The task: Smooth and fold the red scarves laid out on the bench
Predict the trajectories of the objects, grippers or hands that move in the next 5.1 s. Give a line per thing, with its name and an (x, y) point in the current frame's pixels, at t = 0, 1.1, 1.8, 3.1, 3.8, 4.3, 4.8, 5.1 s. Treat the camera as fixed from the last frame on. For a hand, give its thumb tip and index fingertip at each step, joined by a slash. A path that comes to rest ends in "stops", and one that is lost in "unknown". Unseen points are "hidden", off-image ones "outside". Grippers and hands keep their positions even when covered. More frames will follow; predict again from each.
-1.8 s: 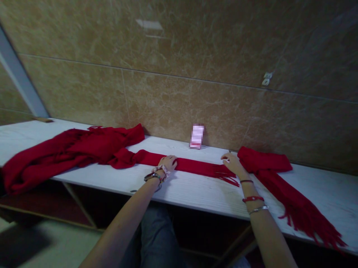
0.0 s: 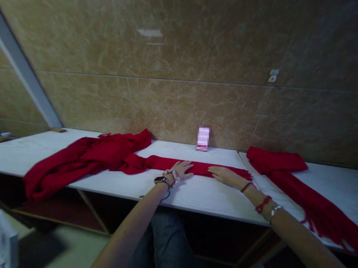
red fringed scarf: (196, 168) (198, 170) (192, 168) (178, 167) (178, 165) (180, 164) (183, 165) (189, 159)
left hand: (193, 174)/(194, 166) (188, 170)/(192, 164) (183, 167)/(178, 161) (176, 162)/(179, 157) unknown
right hand: (212, 176)/(206, 172) (220, 174)/(213, 171) (208, 171)/(205, 164) (185, 177)/(182, 172) (187, 168)/(185, 168) (191, 170)/(188, 171) (194, 170)/(191, 170) (201, 155)/(201, 151)

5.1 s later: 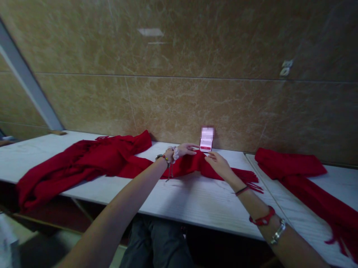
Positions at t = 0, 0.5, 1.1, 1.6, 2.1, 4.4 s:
red fringed scarf: (191, 162) (196, 160) (187, 162) (175, 170) (164, 167) (174, 140)
left hand: (197, 154)/(198, 150) (203, 150)/(204, 145) (216, 172)/(206, 154) (200, 158)/(198, 154) (186, 160)/(187, 152) (156, 142)/(164, 138)
right hand: (204, 159)/(204, 154) (211, 158)/(210, 159) (209, 150)/(209, 150) (202, 143)/(203, 146) (200, 141)/(199, 132) unknown

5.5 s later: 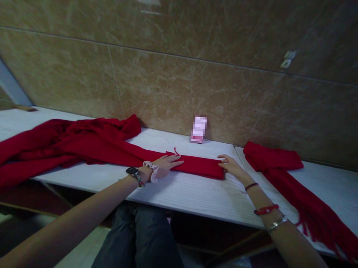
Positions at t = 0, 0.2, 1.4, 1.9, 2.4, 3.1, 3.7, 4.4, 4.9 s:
red fringed scarf: (185, 164) (188, 165) (183, 164) (182, 163) (181, 162) (180, 163) (178, 166) (178, 171) (180, 170)
left hand: (169, 169)/(183, 163) (178, 175)/(187, 165) (172, 165)/(181, 160) (167, 164)/(178, 158) (168, 161)/(176, 157) (169, 160)/(175, 158) (167, 163)/(172, 163) (166, 178)/(174, 178) (186, 180)/(193, 171)
right hand: (219, 165)/(216, 158) (216, 167)/(212, 159) (211, 174)/(202, 168) (207, 177)/(201, 170) (212, 173)/(202, 167) (211, 170)/(206, 170) (211, 170)/(208, 172) (212, 178)/(210, 179) (213, 178)/(211, 179)

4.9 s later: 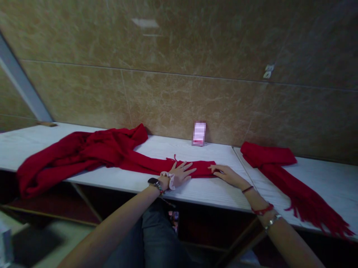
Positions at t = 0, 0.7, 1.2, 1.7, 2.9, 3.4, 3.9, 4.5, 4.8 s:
red fringed scarf: (185, 168) (184, 164) (179, 163) (178, 164) (178, 164) (178, 164) (180, 164) (176, 164) (182, 162)
left hand: (191, 177)/(196, 169) (191, 169)/(193, 161) (190, 168)/(187, 159) (189, 167)/(187, 159) (181, 165)/(180, 158) (182, 165)/(182, 159) (185, 166)/(183, 159) (156, 167)/(158, 160) (154, 167)/(157, 160)
right hand: (213, 173)/(212, 175) (208, 162)/(204, 160) (209, 166)/(206, 159) (200, 169)/(197, 162) (214, 163)/(207, 155) (196, 167)/(194, 160) (205, 163)/(203, 156) (205, 170)/(201, 163) (225, 170)/(219, 163)

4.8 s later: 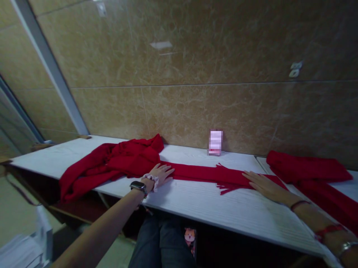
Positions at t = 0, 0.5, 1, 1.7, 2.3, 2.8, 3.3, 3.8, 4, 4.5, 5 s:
left hand: (171, 178)/(174, 171) (161, 169)/(168, 169) (154, 174)/(158, 176) (155, 176)/(160, 172) (188, 178)/(192, 171) (186, 178)/(191, 170) (186, 177)/(189, 170) (187, 178)/(192, 171) (187, 178)/(192, 171) (187, 176)/(190, 169) (186, 176)/(188, 169)
right hand: (249, 185)/(242, 175) (206, 178)/(200, 173) (208, 177)/(200, 175) (209, 182)/(200, 180) (209, 183)/(202, 176) (210, 183)/(202, 178) (214, 180)/(209, 172) (210, 181)/(204, 173) (209, 182)/(203, 175) (205, 183)/(198, 176) (198, 182)/(192, 175)

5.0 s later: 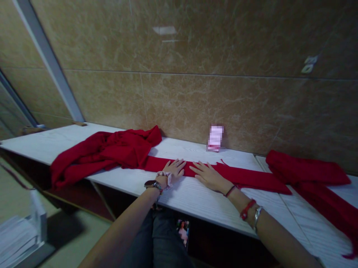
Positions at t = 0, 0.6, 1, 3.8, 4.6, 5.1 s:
red fringed scarf: (189, 169) (186, 168) (192, 170) (180, 153) (243, 173) (212, 167)
left hand: (183, 170)/(186, 163) (167, 163)/(166, 156) (181, 170)/(183, 164) (188, 141)/(189, 142) (238, 182)/(240, 170) (198, 171)/(203, 163)
right hand: (195, 177)/(189, 169) (195, 176)/(190, 168) (201, 174)/(199, 166) (188, 157)/(186, 157) (273, 179)/(263, 171) (236, 173)/(227, 163)

